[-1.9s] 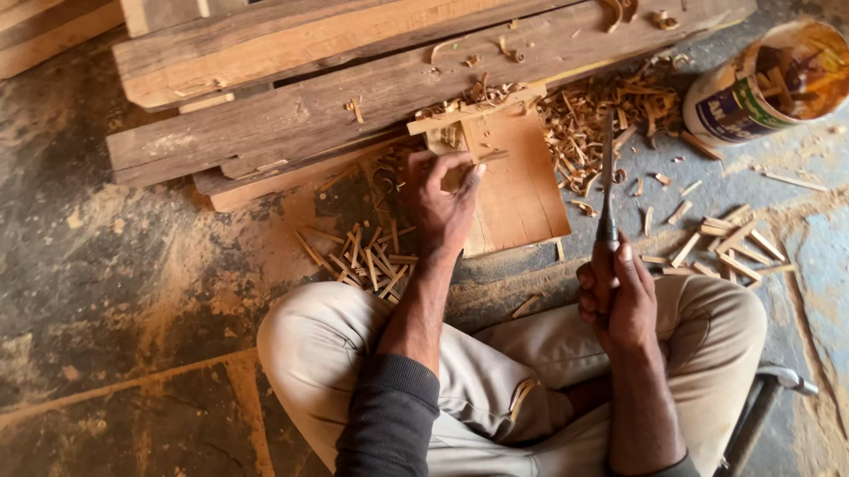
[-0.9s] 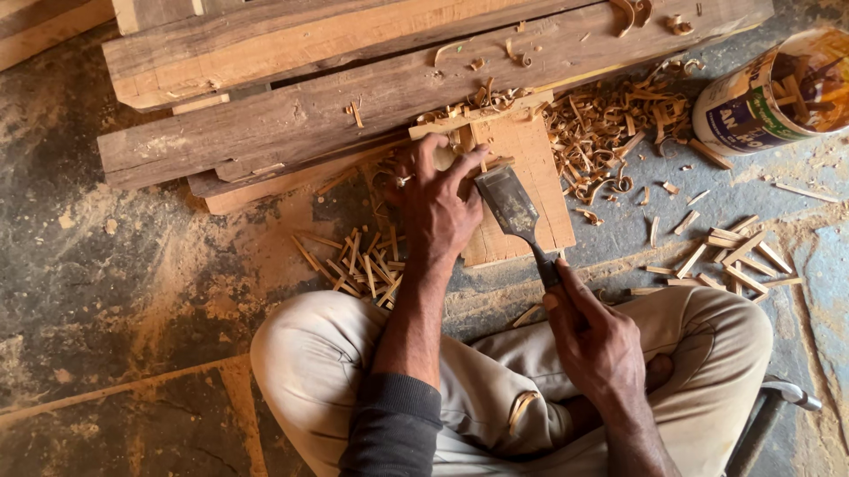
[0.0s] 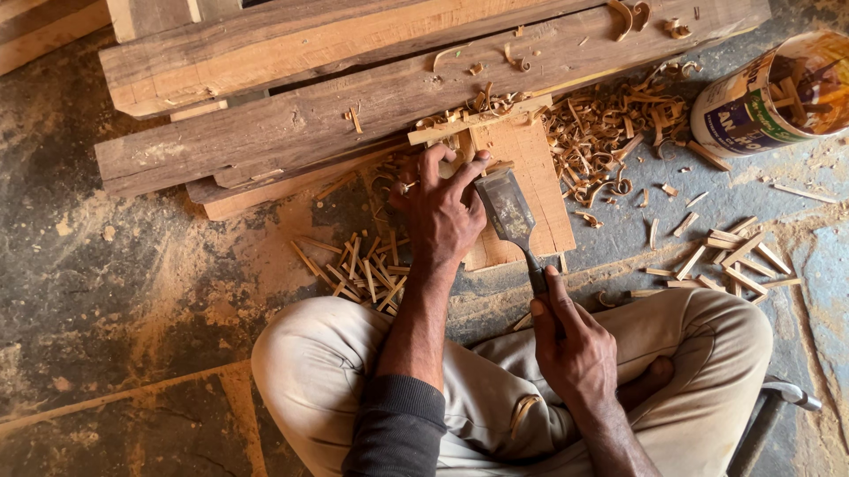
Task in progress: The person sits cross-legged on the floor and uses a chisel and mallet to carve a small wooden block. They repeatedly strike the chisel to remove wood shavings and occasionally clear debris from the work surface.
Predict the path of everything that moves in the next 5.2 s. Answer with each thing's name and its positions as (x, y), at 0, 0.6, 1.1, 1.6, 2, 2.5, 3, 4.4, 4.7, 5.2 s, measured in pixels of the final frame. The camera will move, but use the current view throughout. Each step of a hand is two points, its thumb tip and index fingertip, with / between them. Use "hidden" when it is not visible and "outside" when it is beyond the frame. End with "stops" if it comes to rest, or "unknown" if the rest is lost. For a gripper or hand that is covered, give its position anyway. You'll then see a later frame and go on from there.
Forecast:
wide chisel with wooden handle: (527, 252) (518, 229) (531, 255) (532, 254) (534, 251) (527, 253) (523, 245) (513, 221) (505, 204) (511, 216)
thin wooden peg: (471, 140) (476, 148) (481, 155) (480, 154) (481, 155) (481, 159) (480, 158) hidden hidden hidden
left hand: (476, 197)/(481, 161) (482, 184)/(481, 176) (489, 182)/(473, 174) (479, 189)/(486, 187) (488, 186)/(485, 198) (494, 195)/(487, 205) (479, 206)/(488, 199) (474, 205)/(489, 169) (485, 190)/(479, 161) (493, 185)/(483, 172)
right hand: (535, 306)/(551, 265) (526, 288)/(541, 251) (541, 312)/(558, 271) (541, 312)/(557, 271) (541, 309)/(556, 269) (528, 314)/(551, 274) (524, 303)/(542, 262) (517, 272)/(533, 234) (505, 247)/(523, 214) (512, 261)/(530, 227)

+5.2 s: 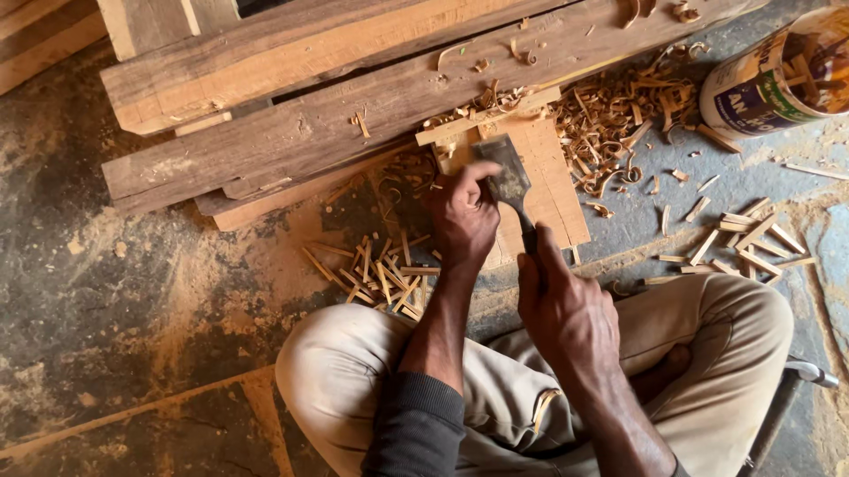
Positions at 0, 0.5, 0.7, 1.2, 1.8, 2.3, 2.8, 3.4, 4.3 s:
wide chisel with wooden handle: (520, 212) (596, 210) (601, 210) (587, 205) (545, 239) (525, 219) (519, 196) (537, 230) (640, 178)
left hand: (499, 179)/(489, 167) (491, 165)/(475, 148) (477, 163)/(469, 166) (486, 163)/(469, 176) (487, 192)/(481, 142) (484, 179)/(487, 155) (492, 171)/(477, 150) (475, 188)/(488, 163) (472, 154)/(463, 150)
right hand: (523, 258)/(540, 222) (608, 241)/(582, 221) (607, 242)/(588, 231) (598, 250)/(588, 219) (564, 298)/(577, 255) (545, 271)/(556, 235) (543, 237)/(547, 216) (554, 280)/(565, 244) (653, 220)/(612, 214)

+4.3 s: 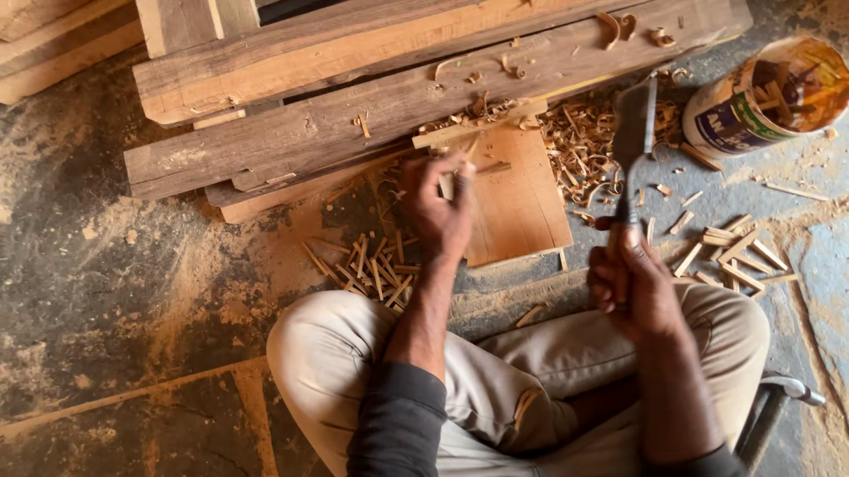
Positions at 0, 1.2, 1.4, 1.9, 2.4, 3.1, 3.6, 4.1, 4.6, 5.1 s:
wide chisel with wooden handle: (626, 192) (612, 175) (624, 173) (635, 172) (636, 170) (645, 174) (686, 246) (691, 228) (699, 220) (692, 219)
thin wooden peg: (471, 148) (447, 136) hidden hidden hidden hidden hidden hidden hidden hidden
clump of curly wood shavings: (483, 111) (483, 111) (483, 111) (483, 111) (529, 87) hidden hidden hidden hidden hidden
left hand: (469, 164)/(461, 160) (444, 134)/(438, 124) (510, 119)/(505, 102) (445, 140)/(402, 121) (495, 114)/(461, 103) (530, 132)/(519, 115) (626, 269)/(628, 250) (694, 285)/(728, 252) (599, 219)/(578, 219) (571, 206)/(579, 188)
right hand: (637, 232)/(600, 226) (608, 221)/(583, 208) (619, 220)/(594, 206) (625, 219)/(598, 204) (629, 221)/(600, 204) (636, 223)/(609, 206) (720, 310)/(638, 265) (728, 301)/(641, 263) (727, 293)/(646, 256) (720, 291)/(639, 257)

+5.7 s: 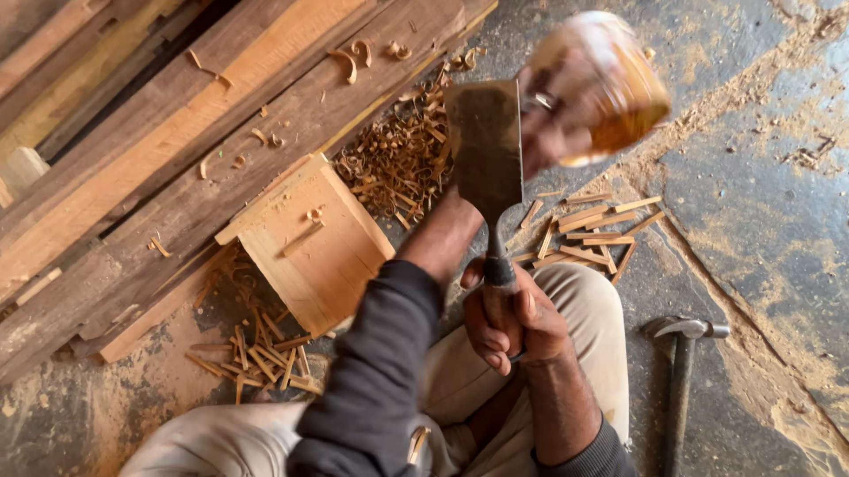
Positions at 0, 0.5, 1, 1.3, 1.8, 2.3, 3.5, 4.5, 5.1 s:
wide chisel with wooden handle: (494, 229) (491, 226) (493, 225) (489, 227) (493, 227) (495, 231) (612, 201) (545, 191) (464, 210)
plastic bucket with purple label: (600, 87) (599, 177) (619, 188) (656, 172) (628, 49) (588, 47) (583, 37) stops
left hand: (592, 145)/(597, 80) (549, 233)/(615, 225) (583, 248)/(644, 178) (642, 229)/(666, 220) (631, 101)/(582, 12) (584, 88)/(557, 83) (658, 207)/(663, 203) (305, 229)/(317, 219) (351, 229)/(316, 203)
right hand: (534, 297)/(470, 279) (530, 296)/(467, 275) (529, 298)/(469, 277) (527, 299)/(465, 280) (532, 301)/(470, 280) (536, 305)/(470, 284) (634, 284)/(569, 256) (582, 257)/(516, 247) (475, 269)/(464, 242)

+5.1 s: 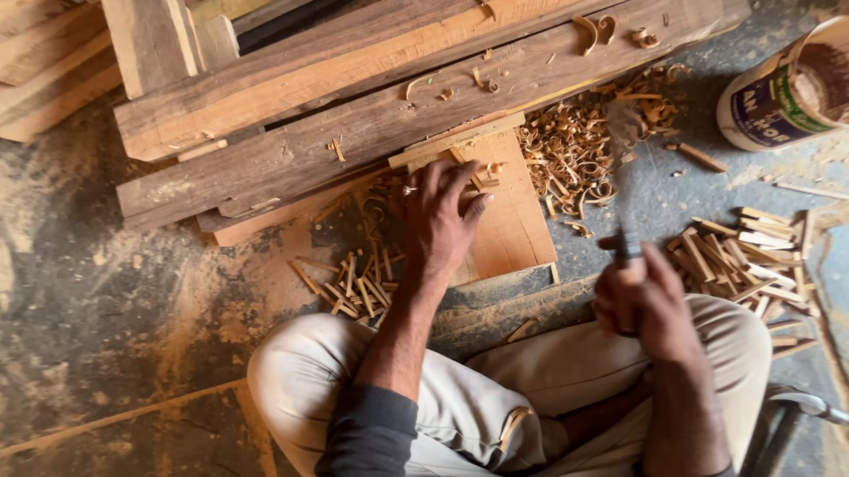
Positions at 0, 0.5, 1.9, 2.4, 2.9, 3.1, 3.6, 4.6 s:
wide chisel with wooden handle: (626, 219) (559, 249) (529, 266) (530, 264) (530, 263) (527, 266) (515, 238) (525, 244)
left hand: (491, 202)/(473, 165) (487, 204)/(478, 178) (475, 209)/(484, 174) (475, 212)/(483, 177) (479, 203)/(485, 192) (493, 198)/(477, 214) (494, 199)/(481, 210) (491, 197)/(486, 191)
right hand: (624, 278)/(604, 250) (581, 313)/(595, 267) (547, 326)/(552, 280) (550, 327)/(555, 280) (550, 325)/(554, 276) (540, 329)/(547, 277) (522, 291)/(531, 243) (533, 304)/(539, 254)

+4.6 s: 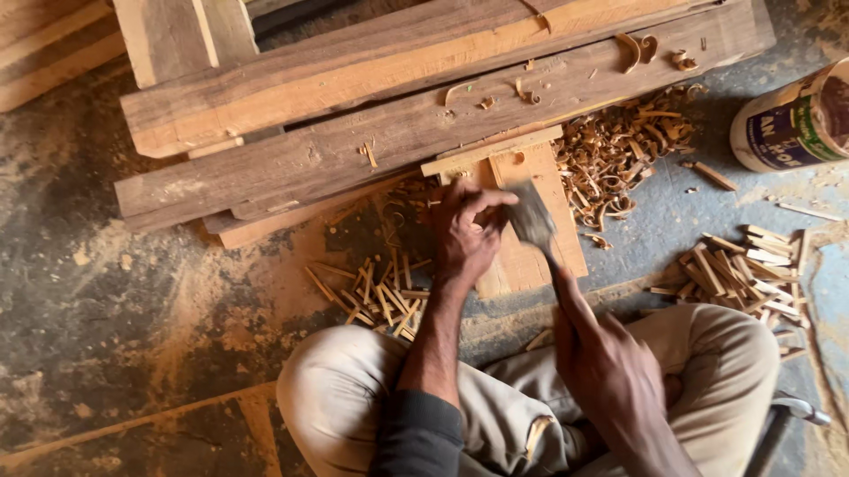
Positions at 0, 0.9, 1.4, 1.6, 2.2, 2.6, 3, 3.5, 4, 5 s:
wide chisel with wooden handle: (549, 254) (546, 263) (525, 227) (537, 227) (599, 224) (594, 237) (560, 272) (552, 275) (544, 278) (528, 248)
left hand: (509, 204)/(507, 198) (508, 213)/(505, 218) (513, 207)/(502, 211) (513, 204)/(493, 185) (505, 197)/(487, 207) (503, 198)/(489, 181) (498, 212)/(492, 181) (505, 214)/(502, 192) (518, 207)/(508, 212) (497, 215)/(508, 209)
right hand: (557, 314)/(564, 265) (551, 318)/(559, 269) (523, 279)/(534, 235) (560, 267)/(569, 230) (608, 267)/(600, 236) (598, 288)/(606, 248) (574, 334)/(590, 290) (570, 334)/(577, 288) (549, 338)/(562, 287) (531, 300)/(546, 254)

